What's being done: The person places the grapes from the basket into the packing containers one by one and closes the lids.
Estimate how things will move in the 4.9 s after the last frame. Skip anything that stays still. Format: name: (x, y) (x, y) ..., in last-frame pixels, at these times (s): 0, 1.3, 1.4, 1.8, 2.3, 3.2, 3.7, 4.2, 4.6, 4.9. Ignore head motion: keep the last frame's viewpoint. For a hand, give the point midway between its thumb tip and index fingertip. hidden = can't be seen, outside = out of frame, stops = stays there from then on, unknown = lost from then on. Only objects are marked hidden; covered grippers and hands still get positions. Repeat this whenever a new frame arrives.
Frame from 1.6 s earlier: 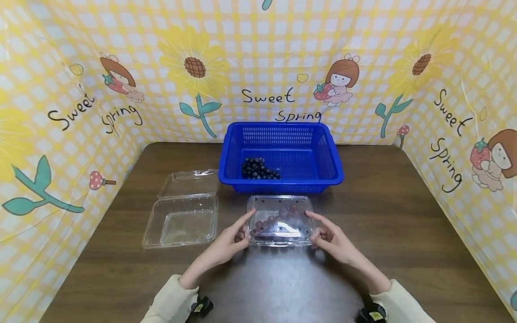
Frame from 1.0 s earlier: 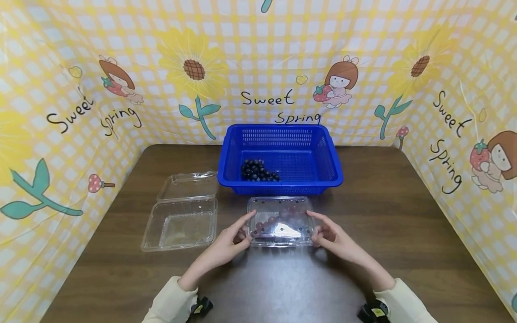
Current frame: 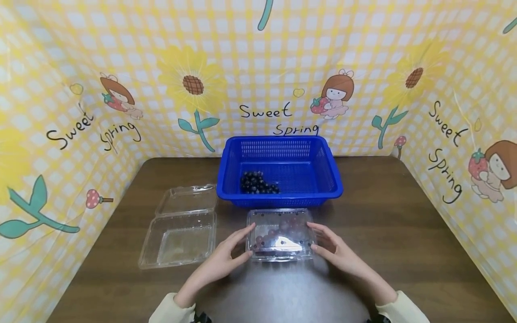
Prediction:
clear clamshell box of red grapes: (279, 234) (290, 234) (290, 234) (295, 234) (301, 235) (312, 236) (319, 235) (328, 236) (335, 236) (339, 236)
left hand: (245, 237) (255, 237) (256, 237) (260, 237) (267, 238) (277, 239) (285, 240) (295, 241) (302, 242) (307, 242)
right hand: (301, 233) (308, 233) (309, 233) (314, 233) (320, 231) (330, 230) (336, 228) (346, 228) (354, 229) (358, 228)

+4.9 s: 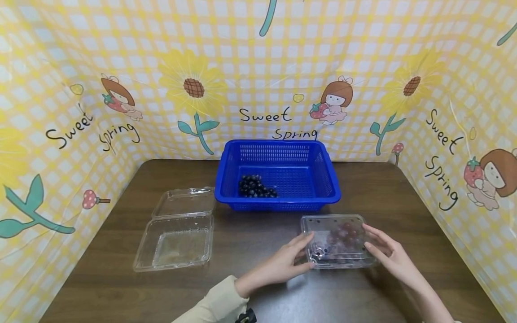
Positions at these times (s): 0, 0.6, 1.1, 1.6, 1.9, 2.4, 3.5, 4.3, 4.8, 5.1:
clear clamshell box of red grapes: (337, 240) (347, 242) (353, 242) (358, 242) (363, 241) (367, 241) (373, 241) stops
left hand: (304, 246) (315, 248) (321, 248) (325, 248) (329, 247) (334, 246) (338, 245) (331, 241) (320, 236) (315, 235)
right hand: (355, 233) (365, 234) (370, 233) (375, 232) (379, 232) (383, 232) (388, 231) (386, 226) (378, 221) (375, 220)

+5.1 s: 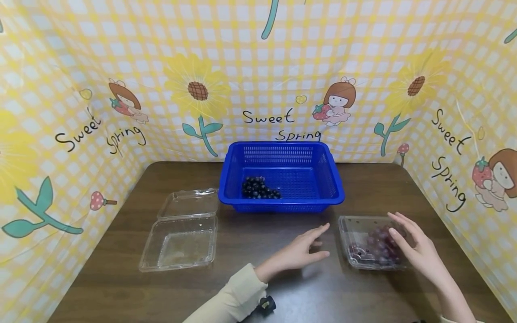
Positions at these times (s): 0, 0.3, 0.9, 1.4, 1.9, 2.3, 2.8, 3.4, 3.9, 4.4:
left hand: (319, 236) (312, 234) (304, 233) (298, 231) (287, 231) (282, 230) (272, 226) (255, 220) (244, 218) (234, 215)
right hand: (379, 221) (368, 220) (347, 216) (341, 215) (332, 213) (326, 210) (317, 209) (311, 204) (303, 201) (300, 200)

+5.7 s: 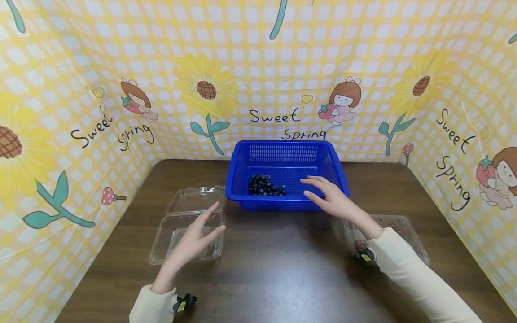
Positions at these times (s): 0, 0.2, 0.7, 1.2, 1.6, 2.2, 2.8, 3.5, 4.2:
left hand: (213, 214) (209, 214) (197, 214) (187, 210) (180, 208) (169, 206) (161, 206) (162, 206) (166, 207)
right hand: (294, 187) (293, 184) (289, 182) (282, 179) (278, 178) (267, 180) unknown

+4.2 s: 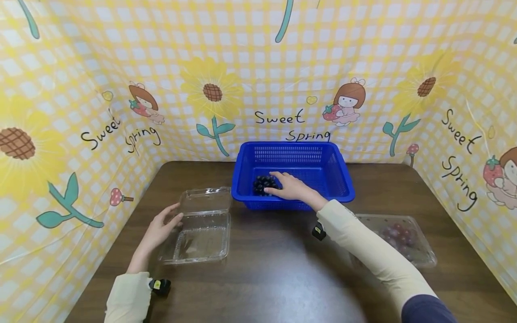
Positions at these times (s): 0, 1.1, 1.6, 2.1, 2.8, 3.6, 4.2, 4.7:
left hand: (173, 208) (174, 214) (172, 216) stops

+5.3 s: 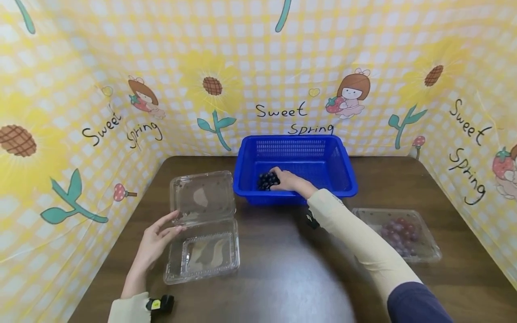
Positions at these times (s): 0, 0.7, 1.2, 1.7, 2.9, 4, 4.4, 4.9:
bunch of dark grapes: (269, 180) (267, 179) (268, 179) (269, 178) (273, 173) (274, 168) stops
left hand: (173, 218) (172, 223) (170, 224) (169, 225) (168, 225) (166, 228) stops
right hand: (262, 179) (261, 178) (261, 176) (262, 176) (265, 167) (267, 161) stops

